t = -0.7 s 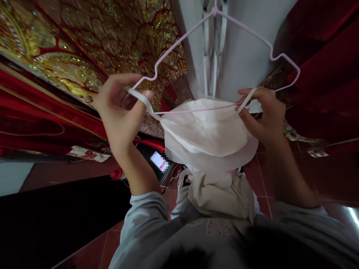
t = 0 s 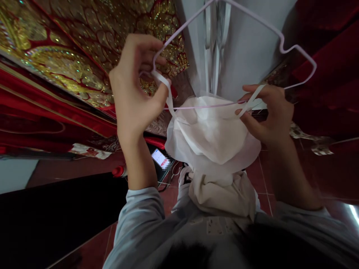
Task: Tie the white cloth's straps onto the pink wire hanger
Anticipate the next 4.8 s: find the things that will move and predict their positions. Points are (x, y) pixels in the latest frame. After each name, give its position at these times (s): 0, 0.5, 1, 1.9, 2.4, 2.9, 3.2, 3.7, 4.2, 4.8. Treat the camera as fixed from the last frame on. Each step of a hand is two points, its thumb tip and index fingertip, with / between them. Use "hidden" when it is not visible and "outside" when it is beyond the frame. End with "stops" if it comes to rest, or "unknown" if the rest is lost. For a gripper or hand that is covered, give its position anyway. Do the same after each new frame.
pink wire hanger: (220, 58) (215, 60) (211, 57) (206, 61) (206, 61) (213, 59) (218, 58) (224, 60) (209, 59) (209, 59)
white cloth garment with straps: (213, 136) (215, 138) (222, 134) (223, 135) (217, 136) (218, 136) (215, 136) (211, 135) (213, 137) (214, 135)
left hand: (160, 81)/(148, 50) (151, 100)/(161, 103) (149, 99)/(158, 108) (143, 98)/(150, 106) (149, 99)/(156, 108) (158, 103)/(165, 111) (174, 108)/(177, 107) (109, 91)/(117, 83) (166, 98)/(175, 97) (169, 100)/(178, 109)
right hand: (233, 115)/(239, 96) (233, 117)/(241, 94) (266, 70)/(269, 77) (274, 92)/(283, 79) (247, 107)/(261, 89) (232, 116)/(227, 102) (225, 112)/(219, 105) (229, 112)/(225, 107) (236, 105)/(237, 92) (317, 56)/outside

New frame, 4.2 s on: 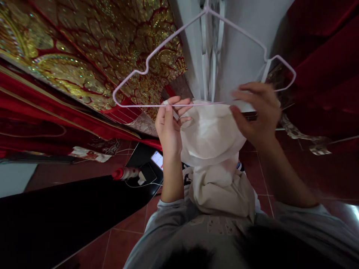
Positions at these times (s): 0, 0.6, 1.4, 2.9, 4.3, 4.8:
pink wire hanger: (205, 63) (206, 63) (213, 63) (207, 64) (217, 64) (217, 62)
white cloth garment with straps: (211, 137) (213, 135) (206, 136) (220, 132) (210, 137) (204, 137)
left hand: (164, 100)/(174, 99) (168, 102)/(177, 111) (131, 119)/(120, 106) (153, 106)/(159, 114) (171, 119)/(176, 117) (141, 111)/(142, 106)
right hand: (233, 106)/(233, 94) (306, 59)/(347, 26) (229, 112)/(232, 100) (239, 63)/(238, 47) (223, 115)/(219, 105) (222, 113)/(217, 104)

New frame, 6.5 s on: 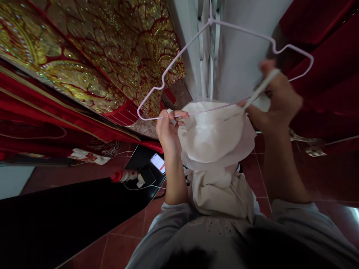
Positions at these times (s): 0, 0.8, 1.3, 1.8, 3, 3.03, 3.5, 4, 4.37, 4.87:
pink wire hanger: (219, 69) (218, 69) (215, 68) (214, 69) (208, 71) (208, 70) (212, 70) (214, 68) (213, 69) (210, 67)
white cloth garment with straps: (214, 137) (210, 138) (208, 139) (206, 138) (212, 138) (211, 139) (208, 139) (202, 137) (202, 138) (208, 138)
left hand: (165, 107)/(171, 120) (166, 117)/(165, 116) (140, 124)/(138, 114) (159, 88)/(150, 88) (155, 104)/(160, 108) (155, 104)/(160, 108) (177, 120)/(178, 116) (148, 119)/(134, 93) (129, 119)/(120, 106) (165, 107)/(172, 114)

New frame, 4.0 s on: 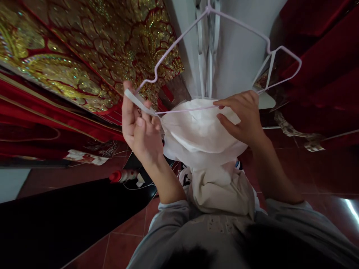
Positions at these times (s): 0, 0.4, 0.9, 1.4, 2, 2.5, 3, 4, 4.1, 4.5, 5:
pink wire hanger: (214, 63) (213, 64) (210, 62) (209, 62) (208, 64) (206, 66) (214, 63) (206, 65) (202, 64) (195, 65) (205, 65)
white cloth garment with straps: (203, 136) (203, 136) (209, 136) (211, 135) (215, 135) (214, 137) (211, 136) (202, 137) (200, 137) (198, 141) (202, 136)
left hand: (146, 118)/(130, 90) (126, 119)/(115, 105) (163, 105)/(171, 112) (171, 108)/(177, 111) (164, 112)/(166, 108) (172, 112)/(169, 101) (149, 115)/(135, 100) (139, 115)/(113, 98) (141, 116)/(116, 100) (133, 113)/(127, 98) (144, 85)/(128, 83)
right hand: (217, 116)/(213, 108) (218, 116)/(212, 107) (272, 85)/(281, 64) (255, 70)/(291, 6) (283, 87)/(333, 51) (220, 122)/(219, 101) (227, 111)/(229, 86) (221, 114)/(218, 108) (219, 116)/(214, 109) (205, 118)/(207, 100) (215, 116)/(219, 91)

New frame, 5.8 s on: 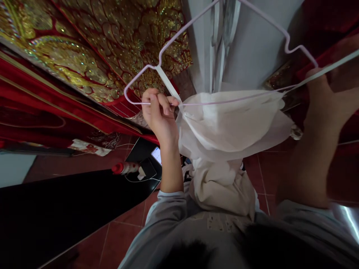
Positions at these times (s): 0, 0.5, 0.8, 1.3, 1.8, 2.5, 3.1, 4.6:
pink wire hanger: (222, 54) (228, 52) (227, 54) (231, 54) (222, 54) (226, 53) (233, 56) (222, 57)
white cloth garment with straps: (229, 129) (220, 133) (217, 132) (210, 133) (213, 134) (226, 132) (210, 133) (222, 135)
left hand: (149, 90)/(157, 92) (155, 91)/(160, 94) (176, 100)/(179, 100) (117, 101)/(108, 88) (157, 95)/(167, 101) (165, 95)/(170, 104) (135, 109)/(126, 100) (166, 92)/(170, 97)
right hand: (305, 78)/(349, 42) (235, 105)/(233, 88) (225, 113)/(221, 104) (232, 108)/(227, 103) (282, 89)/(287, 79) (255, 85)/(262, 53) (235, 113)/(236, 104) unknown

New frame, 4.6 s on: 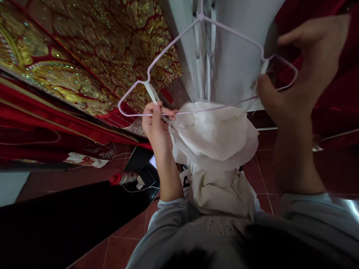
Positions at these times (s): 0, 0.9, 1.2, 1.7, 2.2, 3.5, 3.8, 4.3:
pink wire hanger: (205, 67) (213, 67) (209, 66) (214, 65) (219, 63) (215, 65) (214, 65) (212, 66)
white cloth garment with straps: (213, 137) (204, 135) (204, 136) (208, 137) (216, 138) (204, 137) (210, 139) (224, 131)
left hand: (157, 101)/(162, 105) (111, 106)/(106, 95) (152, 105)/(162, 109) (154, 100)/(162, 112) (159, 105)/(166, 115) (164, 106)/(142, 92) (151, 102)/(160, 103) (151, 104)/(158, 107)

